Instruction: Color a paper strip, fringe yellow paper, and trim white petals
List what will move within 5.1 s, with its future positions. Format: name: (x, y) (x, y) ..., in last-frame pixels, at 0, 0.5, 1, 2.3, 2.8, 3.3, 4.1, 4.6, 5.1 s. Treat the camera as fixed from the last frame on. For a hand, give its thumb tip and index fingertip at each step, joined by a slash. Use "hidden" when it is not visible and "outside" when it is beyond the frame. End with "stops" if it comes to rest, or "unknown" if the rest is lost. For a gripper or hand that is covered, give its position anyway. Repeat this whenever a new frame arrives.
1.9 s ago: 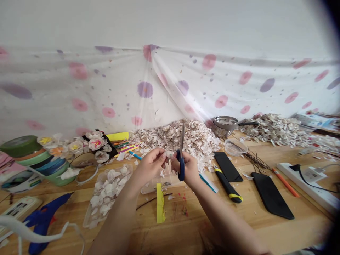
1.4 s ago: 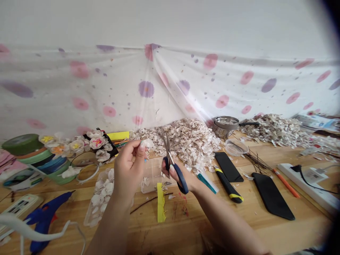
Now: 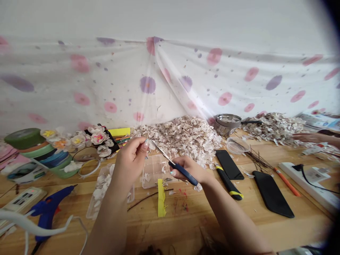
blue-handled scissors: (174, 164) (175, 162) (176, 162) (178, 155) (183, 153) (187, 149) (193, 147) (218, 151) (200, 203)
yellow fringed paper strip: (161, 198) (161, 198) (161, 198) (161, 198) (161, 198) (161, 198) (162, 198) (153, 198) (151, 197)
left hand: (148, 143)/(149, 143) (148, 140)/(149, 145) (153, 145)/(154, 149) (115, 186)/(113, 186) (133, 174)/(129, 173) (139, 178)/(140, 173) (161, 186)/(161, 183) (156, 183)/(159, 183) (155, 183)/(157, 182)
right hand: (168, 177)/(176, 175) (169, 172)/(180, 172) (172, 172)/(185, 173) (172, 160)/(180, 165) (175, 157)/(185, 164) (180, 153)/(191, 161) (186, 152)/(196, 159) (206, 162)/(215, 167) (206, 211)/(206, 213)

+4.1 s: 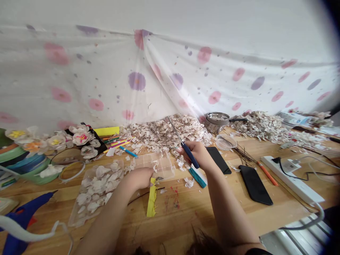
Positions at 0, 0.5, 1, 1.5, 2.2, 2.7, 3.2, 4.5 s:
blue-handled scissors: (183, 145) (207, 148) (190, 199) (192, 200) (192, 195) (196, 199) (196, 199) (192, 199)
yellow fringed paper strip: (152, 198) (143, 199) (141, 198) (144, 198) (148, 198) (150, 205) (150, 204) (157, 210)
right hand: (176, 150)/(186, 156) (196, 159)/(204, 163) (196, 206)/(196, 208) (201, 210)/(197, 204) (199, 200)/(196, 196) (203, 201)/(199, 199) (206, 204)/(201, 199) (169, 154)/(168, 155)

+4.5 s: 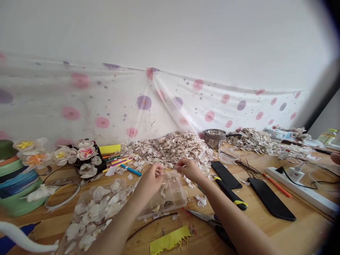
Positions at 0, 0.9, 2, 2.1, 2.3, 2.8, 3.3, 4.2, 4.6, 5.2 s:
white petal: hidden hidden (167, 174) (167, 174) (166, 174) (156, 180) (160, 176) (165, 172) (169, 174) (168, 169)
left hand: (160, 173)/(162, 169) (162, 178)/(166, 176) (165, 171)/(164, 173) (165, 170)/(165, 173) (166, 171)/(167, 174) (152, 184)/(155, 186) (157, 177)/(159, 176) (168, 171)/(166, 174) (173, 175)/(170, 176) (172, 170)/(169, 167)
right hand: (177, 167)/(176, 169) (177, 187)/(175, 181) (172, 173)/(171, 174) (172, 173)/(171, 173) (171, 172)/(171, 173) (173, 176)/(170, 173) (170, 174)/(165, 172) (170, 170)/(169, 160) (170, 169)/(168, 171) (171, 169)/(167, 171)

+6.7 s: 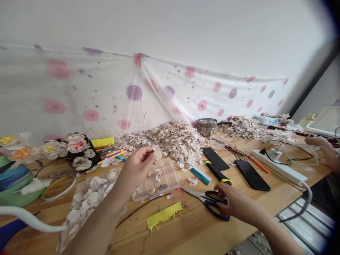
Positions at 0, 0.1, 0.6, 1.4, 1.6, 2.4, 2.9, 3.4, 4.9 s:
blue-handled scissors: (205, 198) (205, 197) (206, 182) (166, 177) (165, 181) (167, 180) stops
white petal: (157, 152) (157, 153) (156, 154) (152, 151) (156, 153) (159, 155) (157, 154) (154, 153) (149, 154)
left hand: (158, 153)/(156, 152) (159, 153)/(156, 152) (155, 155)/(154, 150) (150, 151)/(148, 148) (155, 154)/(153, 150) (158, 155)/(156, 154) (158, 155)/(156, 153) (157, 154)/(155, 160) (152, 156)/(152, 163)
right hand: (220, 204)/(214, 194) (219, 209)/(213, 196) (210, 202)/(203, 188) (162, 186)/(159, 181) (163, 196)/(160, 188) (163, 189)/(161, 187) (161, 186)/(161, 188) (160, 186)/(164, 188) (162, 193)/(170, 192)

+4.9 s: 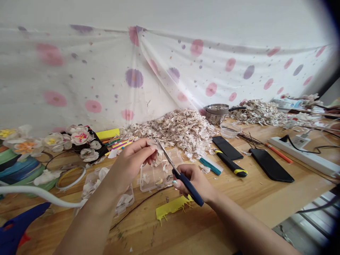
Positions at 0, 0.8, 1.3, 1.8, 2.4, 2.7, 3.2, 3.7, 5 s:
blue-handled scissors: (177, 173) (180, 171) (181, 171) (180, 171) (181, 169) (182, 169) (179, 166) (183, 161) (179, 169)
white petal: (153, 145) (161, 147) (164, 154) (165, 154) (161, 156) (162, 157) (175, 179) (176, 173) (173, 175)
left hand: (156, 146)/(156, 154) (158, 147)/(158, 159) (164, 153)/(163, 162) (164, 152)/(159, 163) (161, 153)/(155, 164) (160, 155)/(155, 163) (176, 181)/(169, 185) (177, 177)/(177, 184) (175, 177)/(178, 182)
right hand: (170, 188)/(178, 184) (181, 185)/(175, 178) (181, 187)/(176, 179) (177, 184)/(177, 179) (177, 182)/(185, 181) (178, 178)/(190, 180) (173, 174)/(182, 176) (180, 171)/(183, 172) (173, 182)/(181, 181)

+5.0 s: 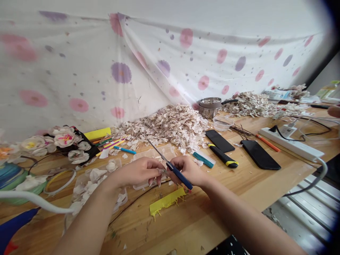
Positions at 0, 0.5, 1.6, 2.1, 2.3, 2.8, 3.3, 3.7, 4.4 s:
blue-handled scissors: (170, 165) (175, 158) (161, 184) (162, 181) (162, 180) (163, 177) (162, 174) stops
white petal: (164, 171) (166, 161) (148, 145) (154, 145) (153, 143) (151, 142) (148, 139) (147, 137) (145, 137)
left hand: (166, 174)/(169, 177) (168, 158)/(167, 162) (144, 147)/(145, 144) (151, 150)/(154, 149) (150, 149)/(152, 148) (149, 148)/(151, 149) (147, 146)/(149, 147) (146, 144)/(147, 145) (145, 143)/(146, 145)
right hand: (164, 179)/(172, 177) (170, 169)/(173, 169) (154, 200)/(151, 190) unknown

